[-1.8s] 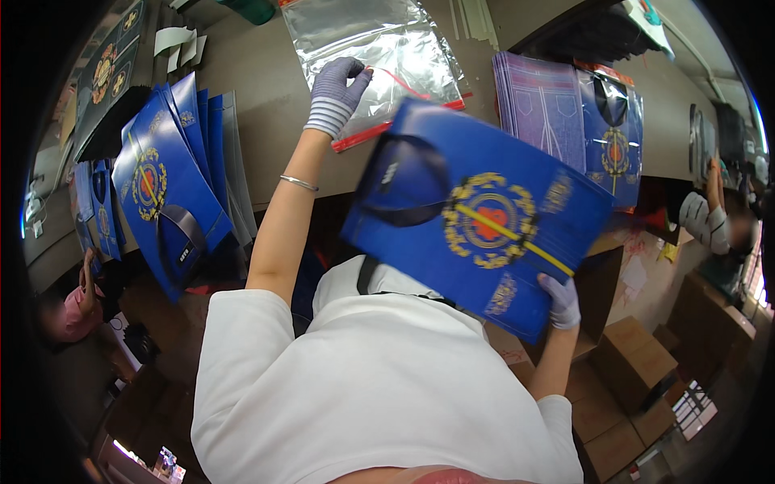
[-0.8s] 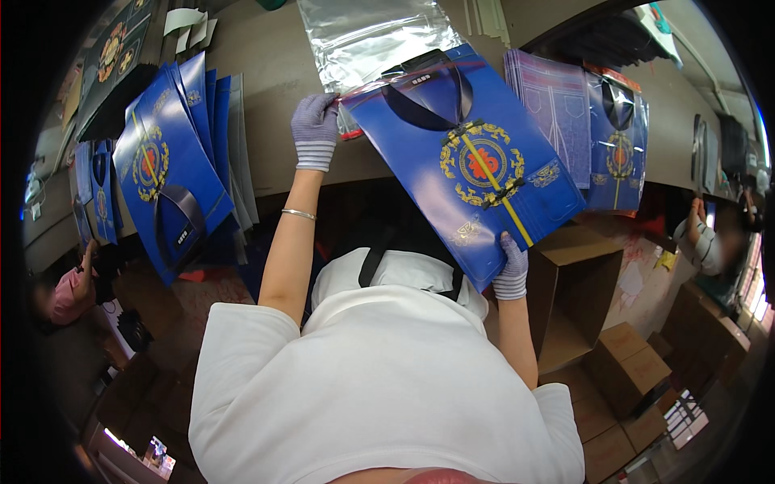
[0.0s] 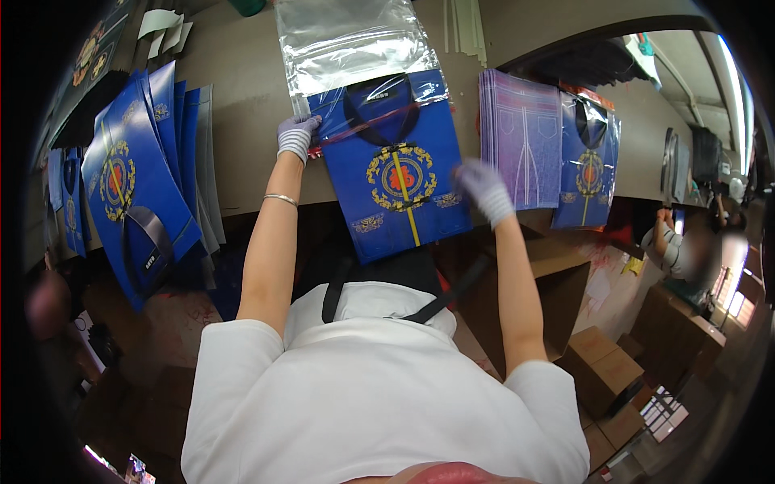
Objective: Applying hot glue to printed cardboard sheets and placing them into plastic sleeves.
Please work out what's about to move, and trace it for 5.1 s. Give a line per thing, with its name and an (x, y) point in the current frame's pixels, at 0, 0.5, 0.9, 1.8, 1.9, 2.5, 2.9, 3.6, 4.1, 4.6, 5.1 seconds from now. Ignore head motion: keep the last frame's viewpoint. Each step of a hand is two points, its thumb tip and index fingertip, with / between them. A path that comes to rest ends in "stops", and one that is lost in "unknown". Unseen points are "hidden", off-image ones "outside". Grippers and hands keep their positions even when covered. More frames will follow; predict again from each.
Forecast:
blue shirt-print cardboard sheet: (394, 166) (393, 168) (389, 164) (377, 110) (371, 106) (394, 102) (408, 113) (376, 127) (364, 131) (356, 121) (418, 115)
clear plastic sleeve with red trim: (361, 58) (362, 67) (384, 138) (378, 108) (371, 103) (396, 103) (413, 117) (373, 131) (360, 136) (353, 127) (422, 114)
purple trouser-print sheet: (527, 142) (527, 142) (527, 142) (527, 142) (527, 142) (544, 213) (459, 205) (362, 121) (354, 122) (346, 115) (400, 111)
left hand: (320, 116)/(317, 117) (314, 127)/(309, 126) (337, 220)/(335, 221) (355, 249)/(359, 249) (347, 232)/(351, 231) (385, 157)/(385, 154) (408, 166)/(410, 161) (333, 206)/(342, 215) (314, 207)/(320, 212) (278, 189)/(310, 178) (257, 185)/(276, 172)
right hand: (458, 175)/(456, 173) (448, 97)/(453, 97) (466, 194)/(468, 191) (407, 219)/(400, 207) (431, 223)/(426, 225) (527, 274)/(525, 266) (441, 254)/(434, 250) (364, 221)/(360, 211) (504, 218)/(503, 218) (388, 200)/(381, 196) (464, 164)/(471, 151)

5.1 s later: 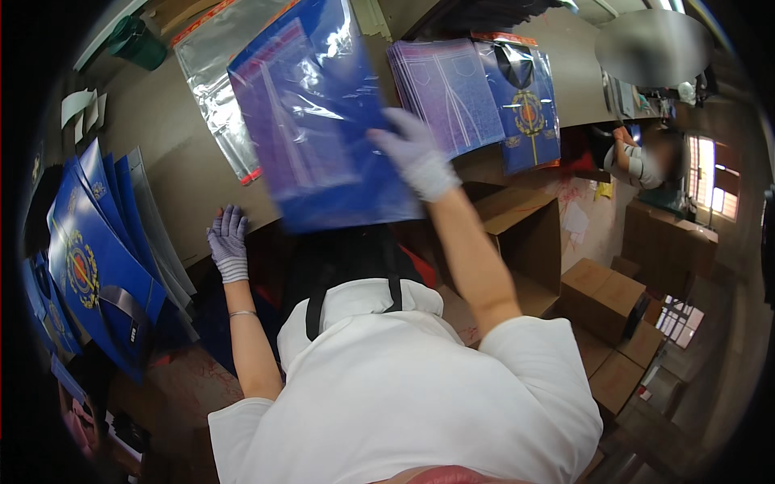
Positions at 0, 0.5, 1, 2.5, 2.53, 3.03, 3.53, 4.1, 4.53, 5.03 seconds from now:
blue shirt-print cardboard sheet: (321, 109) (549, 85) (525, 95) stops
clear plastic sleeve with red trim: (321, 106) (549, 84) (526, 98) stops
purple trouser-print sheet: (294, 111) (455, 87) (538, 91) stops
blue shirt-print cardboard sheet: (94, 272) (94, 272) (88, 276) (425, 148) (425, 147) (371, 165) (388, 151) (371, 168) (379, 155) (371, 157)
clear plastic sleeve with red trim: (224, 85) (224, 85) (224, 85) (267, 72) (266, 73) (248, 81) (250, 67) (260, 66) (255, 64) (266, 81)
left hand: (207, 227)/(221, 208) (221, 218)/(232, 210) (138, 263)/(118, 264) (280, 133)/(281, 130) (279, 131)/(281, 129) (269, 111)/(271, 117) (228, 97)/(223, 95) (251, 133)/(244, 125) (257, 141)/(247, 138) (267, 169)/(265, 163)
right hand: (387, 141)/(391, 125) (542, 78)/(537, 74) (420, 74)/(413, 76) (437, 227)/(443, 217) (435, 224)/(440, 217) (427, 241)/(430, 221) (445, 222)/(449, 214) (441, 208)/(437, 200) (446, 195)/(444, 182) (426, 210)/(425, 199)

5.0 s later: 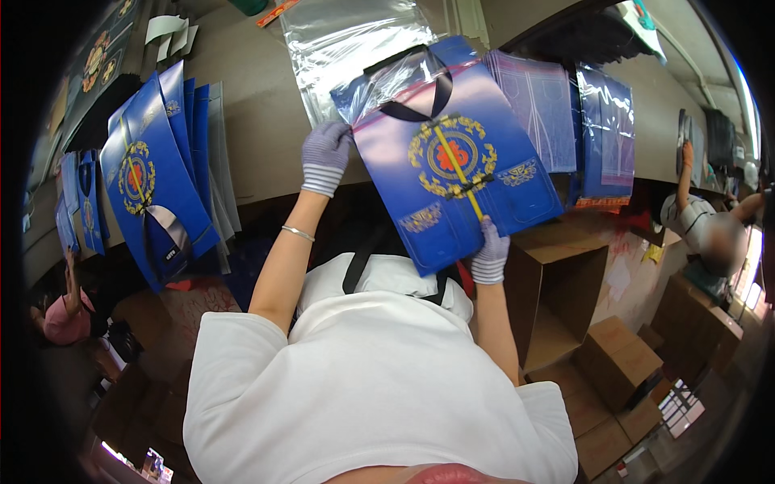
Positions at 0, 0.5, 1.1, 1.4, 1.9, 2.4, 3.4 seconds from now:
blue shirt-print cardboard sheet: (448, 152) (408, 152) (416, 152) (415, 151) (385, 97) (382, 96) (374, 87)
clear plastic sleeve with red trim: (363, 54) (371, 52) (397, 84) (414, 145) (383, 94) (382, 96) (374, 87)
purple trouser-print sheet: (539, 111) (539, 111) (539, 111) (539, 111) (539, 111) (536, 116) (436, 201)
left hand: (346, 136)/(345, 129) (336, 109)/(335, 111) (346, 159)/(347, 162) (358, 247)/(355, 245) (360, 262)/(367, 257) (397, 176)/(393, 169) (400, 146)/(400, 139)
right hand: (487, 218)/(488, 208) (478, 147)/(472, 145) (481, 133)/(483, 129) (473, 232)/(472, 231) (469, 211)/(470, 190) (523, 162)/(516, 179) (442, 267)/(433, 270)

